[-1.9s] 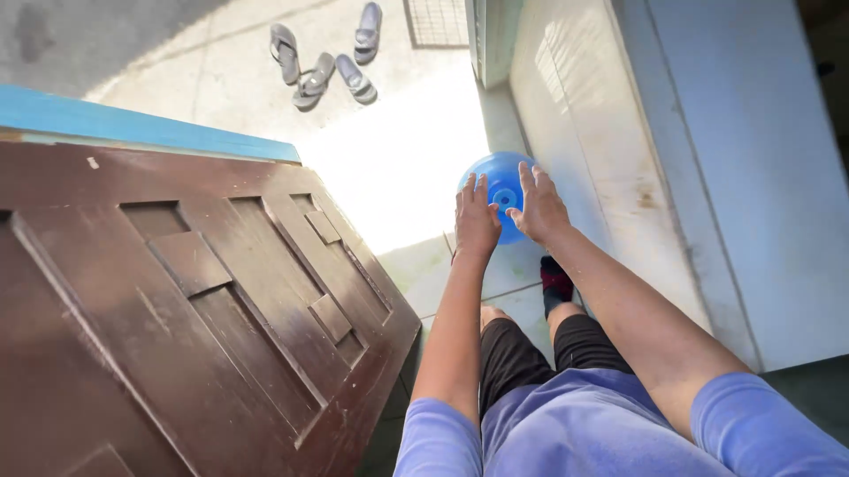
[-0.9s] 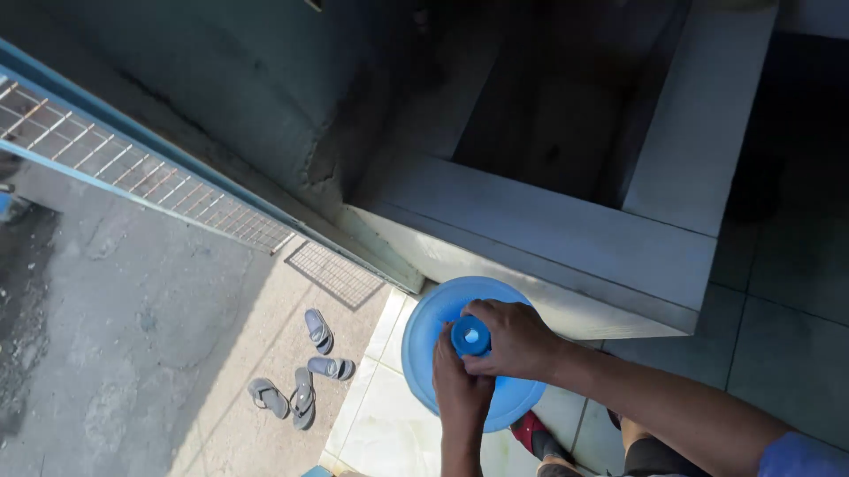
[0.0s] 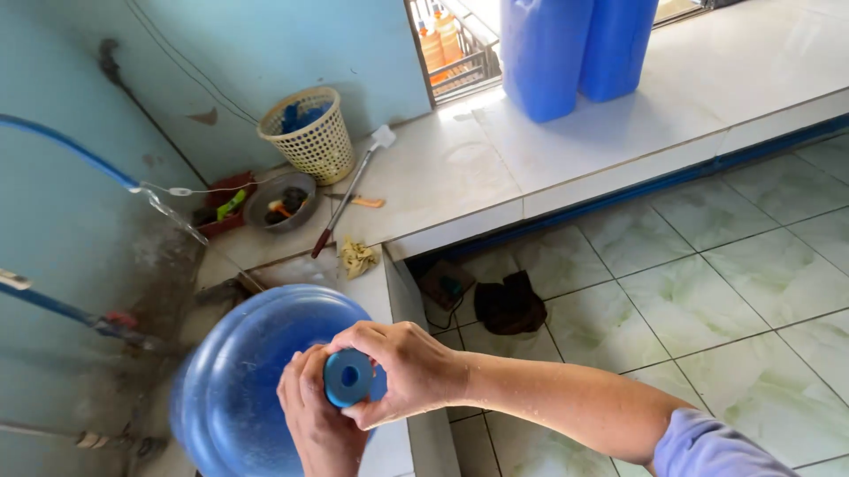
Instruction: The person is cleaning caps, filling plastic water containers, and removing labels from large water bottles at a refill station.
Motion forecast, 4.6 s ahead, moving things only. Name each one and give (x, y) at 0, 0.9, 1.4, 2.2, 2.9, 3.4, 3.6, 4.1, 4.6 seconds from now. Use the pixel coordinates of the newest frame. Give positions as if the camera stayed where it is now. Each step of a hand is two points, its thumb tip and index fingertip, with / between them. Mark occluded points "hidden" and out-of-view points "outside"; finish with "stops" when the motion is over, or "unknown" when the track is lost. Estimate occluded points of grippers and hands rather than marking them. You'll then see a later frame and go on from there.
large blue water bottle: (272, 378) (283, 328) (294, 301) (304, 306) (299, 310) (301, 305) (301, 303) (298, 293) (291, 288)
blue bottle cap: (349, 378) (276, 301) (281, 280) (293, 288) hidden hidden hidden hidden (300, 254)
left hand: (364, 374)/(323, 351) (288, 304)/(274, 295) (285, 279)/(272, 277) (295, 289)/(291, 291) (291, 292)/(284, 298) (296, 282)/(284, 290) (295, 282)/(283, 291) (300, 278)/(288, 278) (305, 253)/(294, 246)
right hand: (352, 409)/(333, 349) (281, 305)/(274, 296) (285, 277)/(280, 275) (298, 293)/(301, 302) (290, 304)/(294, 305) (296, 299)/(293, 297) (292, 297)/(289, 294) (300, 289)/(293, 285) (308, 256)/(306, 255)

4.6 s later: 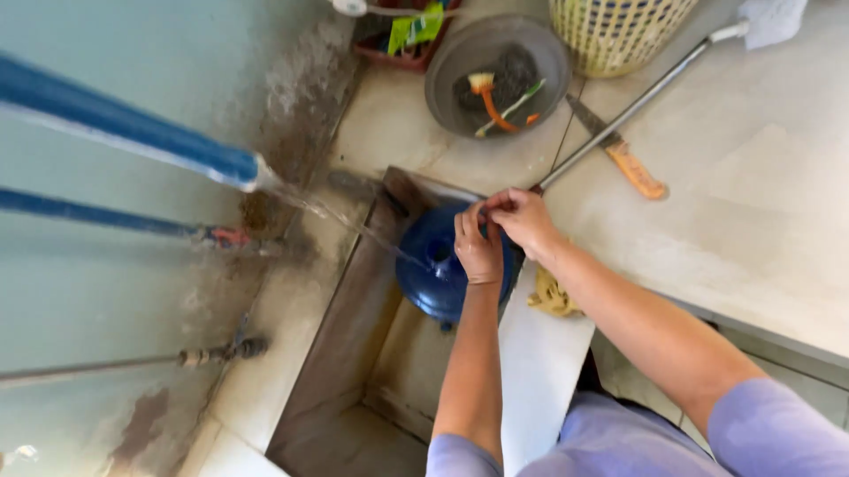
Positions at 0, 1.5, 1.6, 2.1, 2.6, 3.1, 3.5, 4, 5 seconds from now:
large blue water bottle: (448, 262) (435, 298) (432, 303) (431, 305) (430, 309) (441, 302) (435, 299) (441, 304) (443, 303)
blue bottle cap: (484, 215) (554, 174) stops
orange-handled knife: (617, 148) (502, 360) (484, 386) (454, 419) (459, 415) (486, 373) (477, 349) (494, 397) (496, 385)
blue plastic neck seal: hidden (408, 313) (400, 322) (406, 334) (416, 333) (434, 320) (428, 335) stops
left hand: (491, 211)/(482, 195) (407, 307)/(402, 295) (395, 317)/(393, 304) (393, 338)/(395, 321) (403, 341)/(402, 325) (426, 332)/(420, 318) (416, 351)/(413, 337) stops
right hand: (491, 206)/(489, 200) (506, 358)/(491, 329) (484, 387)/(469, 360) (451, 419)/(440, 391) (452, 413)/(443, 385) (471, 381)/(473, 352) (476, 370)/(466, 334) (483, 406)/(476, 376) (483, 395)/(474, 368)

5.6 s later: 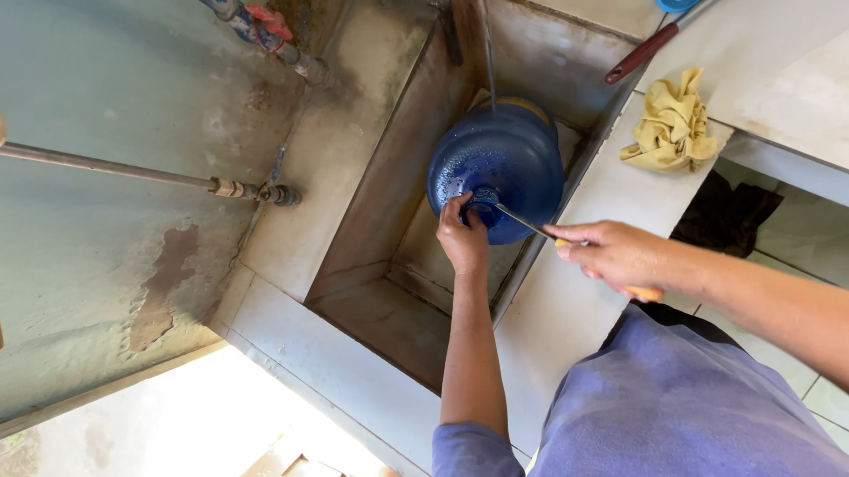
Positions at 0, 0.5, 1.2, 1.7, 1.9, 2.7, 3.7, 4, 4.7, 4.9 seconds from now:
large blue water bottle: (496, 172) (494, 167) (511, 122) (511, 122) (511, 122) (505, 124) (491, 156) (467, 180) (485, 192) (482, 184)
orange-handled knife: (570, 248) (531, 214) (696, 87) outside (798, 40) stops
blue plastic neck seal: (484, 200) (481, 202) (568, 123) outside outside hidden hidden hidden hidden hidden
steel wool scrubber: hidden hidden outside outside outside outside outside outside (428, 184) (414, 172)
left hand: (468, 210)/(468, 193) (471, 209)/(470, 193) (541, 131)/(559, 101) outside outside (522, 95)/(492, 78) (497, 119)/(468, 124) (417, 186)/(405, 206) (402, 228)/(398, 239) (413, 227)/(403, 237)
right hand: (556, 250)/(543, 225) (537, 219)/(521, 194) (670, 113)/(713, 56) (800, 20)/outside outside outside outside outside (437, 202)/(419, 195) (430, 169)/(413, 168)

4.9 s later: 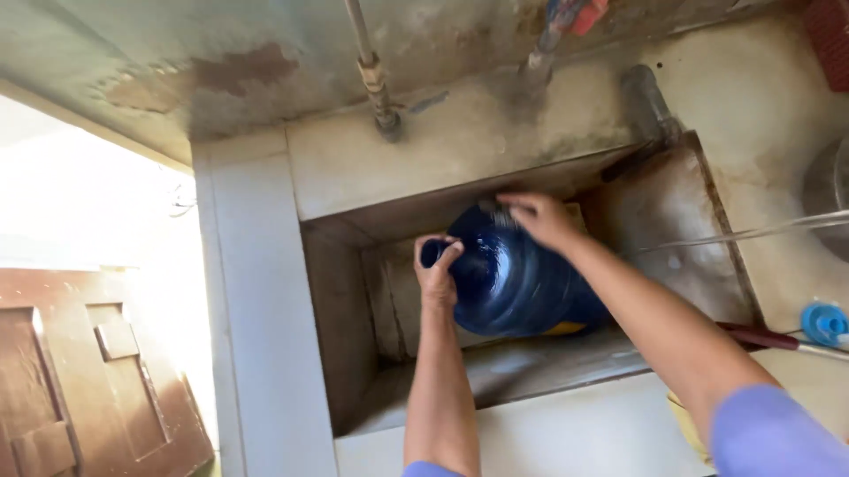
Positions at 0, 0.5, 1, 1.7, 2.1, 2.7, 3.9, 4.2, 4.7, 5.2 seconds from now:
large blue water bottle: (520, 269) (529, 277) (536, 264) (544, 262) (549, 273) (544, 277) (525, 278) (525, 284) (515, 311) (523, 313)
steel wool scrubber: (499, 212) (507, 226) (549, 241) (587, 241) (581, 236) (554, 219) (519, 212) (531, 251) (556, 266) (496, 259)
left hand: (450, 249)/(432, 247) (496, 253)/(472, 242) (506, 236)/(479, 234) (549, 239)/(522, 233) (557, 255)/(528, 243) (516, 270)/(499, 251) (444, 259)/(433, 255) (434, 254)/(423, 259) (394, 290)/(397, 294) (411, 291)/(408, 299)
right hand: (513, 224)/(501, 208) (501, 243)/(494, 225) (520, 286)/(518, 272) (548, 285)/(559, 246) (563, 253)/(571, 219) (552, 234)/(547, 212) (509, 222)/(512, 210) (515, 278)/(507, 252) (544, 288)/(538, 259) (494, 288)/(478, 271)

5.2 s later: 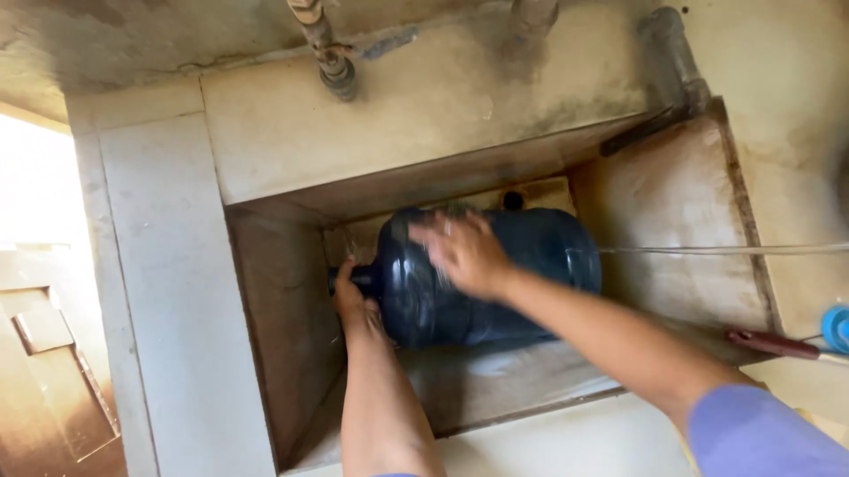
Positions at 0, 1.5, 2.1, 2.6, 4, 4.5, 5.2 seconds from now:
large blue water bottle: (478, 276) (466, 272) (461, 264) (468, 267) (450, 277) stops
steel wool scrubber: (438, 221) (512, 190) (469, 209) (562, 216) (516, 215) (494, 194) (490, 205)
left hand: (350, 256)/(349, 264) (321, 257)/(325, 253) (339, 230)/(341, 240) (371, 214)/(343, 223) (459, 207)/(448, 206) (448, 212)/(436, 218) (436, 220)/(432, 215)
right hand: (436, 254)/(418, 235) (516, 198)/(510, 195) (465, 240)/(451, 218) (537, 249)/(522, 217) (513, 225)/(501, 208) (501, 211)/(489, 205) (465, 235)/(454, 215)

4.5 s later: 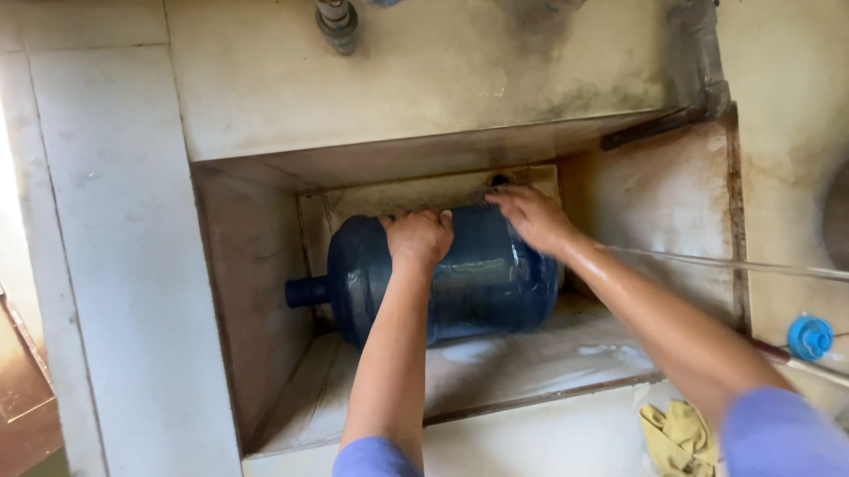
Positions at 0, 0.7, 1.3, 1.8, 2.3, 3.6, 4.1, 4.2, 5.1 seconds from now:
large blue water bottle: (442, 276) (444, 279) (445, 286) (454, 274) (461, 298) (461, 281) (472, 278) (472, 278) (488, 271)
steel wool scrubber: (496, 197) (494, 211) (422, 220) (440, 211) (487, 216) (529, 202) (508, 195) (488, 202) (433, 200)
left hand: (447, 214)/(431, 217) (432, 220)/(427, 213) (396, 238)/(391, 225) (371, 212)/(380, 214) (413, 225)/(398, 220) (460, 223)/(441, 208) (419, 218)/(407, 206) (414, 214)/(409, 209) (402, 194)/(400, 200)
right hand: (502, 216)/(489, 208) (464, 241)/(453, 217) (421, 230)/(417, 217) (412, 237)/(398, 231) (487, 219)/(480, 209) (494, 235)/(486, 212) (521, 208)/(502, 193) (497, 205)/(483, 192) (422, 214)/(424, 212)

